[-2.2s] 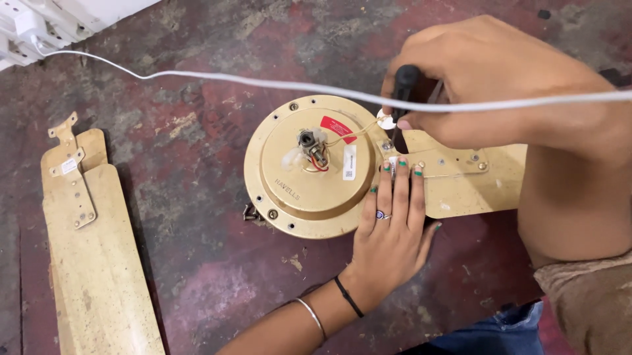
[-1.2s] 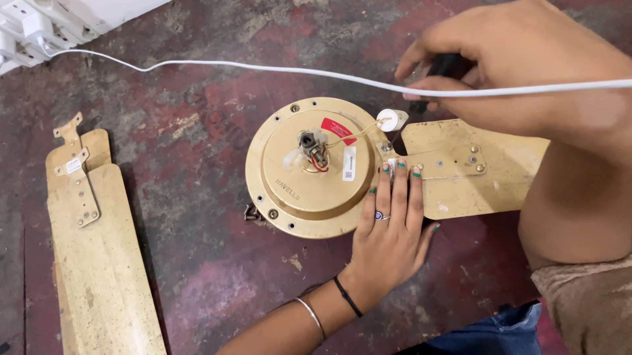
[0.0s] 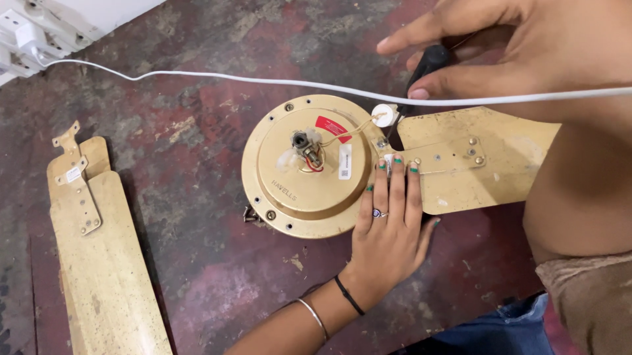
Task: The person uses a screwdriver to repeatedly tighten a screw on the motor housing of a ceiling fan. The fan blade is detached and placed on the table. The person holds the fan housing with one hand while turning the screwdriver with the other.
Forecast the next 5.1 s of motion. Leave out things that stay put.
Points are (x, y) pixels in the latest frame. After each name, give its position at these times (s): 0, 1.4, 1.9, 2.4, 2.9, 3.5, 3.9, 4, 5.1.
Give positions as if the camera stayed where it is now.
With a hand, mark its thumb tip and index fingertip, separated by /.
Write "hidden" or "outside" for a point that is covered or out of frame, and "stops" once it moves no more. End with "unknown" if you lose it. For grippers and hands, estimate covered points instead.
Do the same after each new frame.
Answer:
black-handled screwdriver: (414, 91) (409, 93) (409, 78) (419, 75) (411, 83) (420, 88) (413, 78) (414, 79) (432, 107)
left hand: (431, 216)/(408, 167) (416, 208)/(396, 161) (420, 92)/(419, 77) (433, 93)/(423, 71) (432, 100)/(415, 84) (424, 104)/(411, 89) (427, 94)/(405, 85) (428, 99)/(406, 79) (437, 122)/(431, 100)
right hand: (415, 92)/(392, 54) (457, 97)/(393, 57) (428, 77)/(420, 59) (423, 79)/(423, 49) (453, 84)/(420, 64) (479, 88)/(418, 70) (435, 71)/(433, 40) (427, 68)/(435, 38) (438, 111)/(459, 102)

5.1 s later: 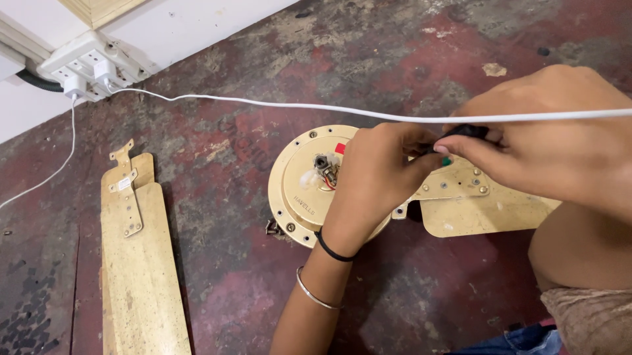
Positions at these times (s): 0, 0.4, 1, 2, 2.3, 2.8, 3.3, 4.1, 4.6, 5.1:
black-handled screwdriver: (440, 142) (434, 141) (424, 148) (430, 148) (423, 147) (422, 144) (431, 137) (423, 139) (427, 140) (429, 148)
left hand: (444, 155)/(439, 136) (437, 153)/(434, 127) (433, 159)/(424, 144) (439, 169)/(421, 148) (448, 162)/(413, 146) (429, 158)/(430, 129) (436, 155)/(424, 127) (439, 154)/(426, 126) (439, 160)/(422, 142) (427, 166)/(416, 149)
right hand: (445, 145)/(464, 139) (460, 135)/(465, 127) (473, 147)/(430, 145) (479, 130)/(429, 114) (452, 169)/(443, 125) (455, 134)/(419, 134) (444, 125)/(463, 107) (444, 135)/(440, 121) (447, 154)/(442, 116) (477, 131)/(437, 124)

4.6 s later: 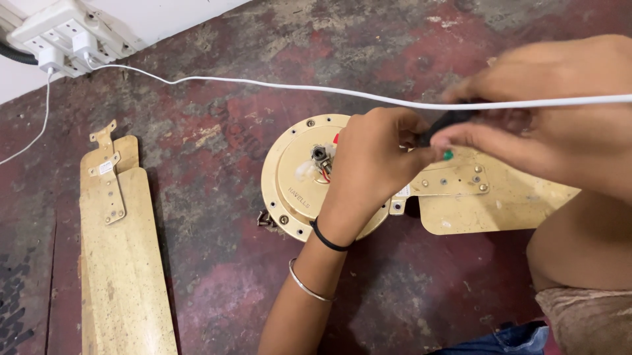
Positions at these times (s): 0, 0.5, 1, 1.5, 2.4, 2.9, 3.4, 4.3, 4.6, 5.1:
left hand: (447, 151)/(429, 132) (433, 156)/(421, 139) (444, 154)/(424, 129) (434, 144)/(419, 121) (434, 142)/(425, 111) (435, 146)/(420, 118) (441, 144)/(412, 121) (441, 143)/(427, 122) stops
right hand: (455, 145)/(451, 105) (487, 122)/(446, 114) (455, 139)/(444, 115) (446, 142)/(425, 99) (487, 100)/(464, 97) (460, 120)/(454, 92) (456, 154)/(435, 104) (453, 138)/(450, 96) (478, 124)/(444, 130) (465, 131)/(457, 116)

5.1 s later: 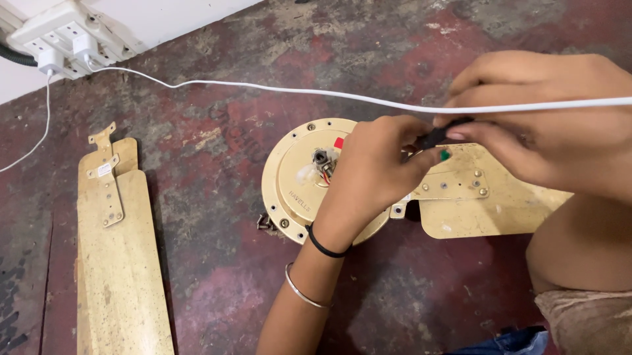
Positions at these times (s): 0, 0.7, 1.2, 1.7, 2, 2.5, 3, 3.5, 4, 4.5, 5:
black-handled screwdriver: (432, 138) (433, 134) (435, 131) (430, 132) (423, 136) (424, 120) (418, 130) (411, 133) (416, 131) (411, 132) (416, 130)
left hand: (442, 153)/(430, 131) (438, 152)/(426, 131) (434, 153)/(426, 131) (424, 151)/(423, 143) (426, 147)/(426, 132) (426, 131)/(424, 118) (420, 160)/(409, 131) (392, 164)/(399, 143) (395, 164)/(402, 145) (395, 166)/(400, 147) (398, 168)/(401, 146)
right hand: (465, 137)/(457, 122) (457, 127)/(451, 117) (447, 131)/(469, 99) (444, 147)/(433, 109) (467, 109)/(436, 111) (438, 103)/(425, 84) (429, 121)/(468, 97) (429, 115)/(416, 94) (418, 114)/(420, 77) (414, 108)/(457, 96) (429, 109)/(461, 98)

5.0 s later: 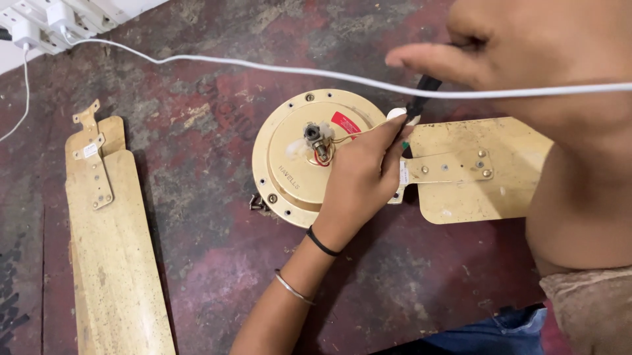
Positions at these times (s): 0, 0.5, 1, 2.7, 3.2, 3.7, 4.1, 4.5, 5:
black-handled screwdriver: (419, 100) (422, 105) (423, 104) (473, 93) (458, 100) (437, 110) (412, 122) (411, 73) (384, 40)
left hand: (398, 142)/(402, 117) (396, 146)/(405, 118) (394, 145)/(406, 118) (425, 195)/(397, 159) (422, 194)/(396, 157) (423, 195)/(396, 159) (426, 198)/(400, 161) (424, 199)/(400, 164) (423, 203)/(400, 168)
right hand: (433, 74)/(469, 60) (425, 73)/(468, 66) (430, 82)/(427, 59) (495, 89)/(474, 56) unknown

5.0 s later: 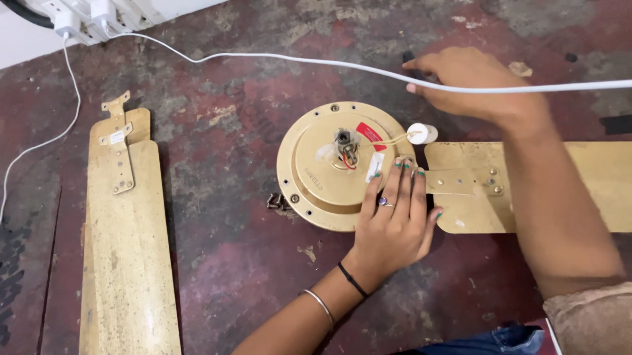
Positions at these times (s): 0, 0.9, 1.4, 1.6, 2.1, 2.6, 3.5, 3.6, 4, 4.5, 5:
black-handled screwdriver: (409, 59) (469, 44) (512, 114) (487, 130) (492, 139) (496, 141) (482, 142) (480, 144) (442, 143) (442, 132) (440, 130)
left hand: (436, 208)/(417, 174) (439, 211)/(425, 184) (437, 204)/(423, 176) (436, 203)/(421, 175) (436, 203)/(421, 177) (438, 204)/(423, 177) (436, 204)/(422, 177) (434, 203)/(425, 178) (427, 176)/(418, 147) (459, 139)/(471, 108) (457, 132)/(462, 101)
right hand: (411, 93)/(413, 70) (463, 56)/(473, 48) (482, 129)/(497, 108) (469, 144)/(484, 123) (470, 149)/(481, 125) (472, 150)/(477, 131) (465, 153)/(470, 136) (463, 151)/(465, 132) (446, 154)/(432, 143) (440, 155)/(436, 156) (437, 153)/(440, 164)

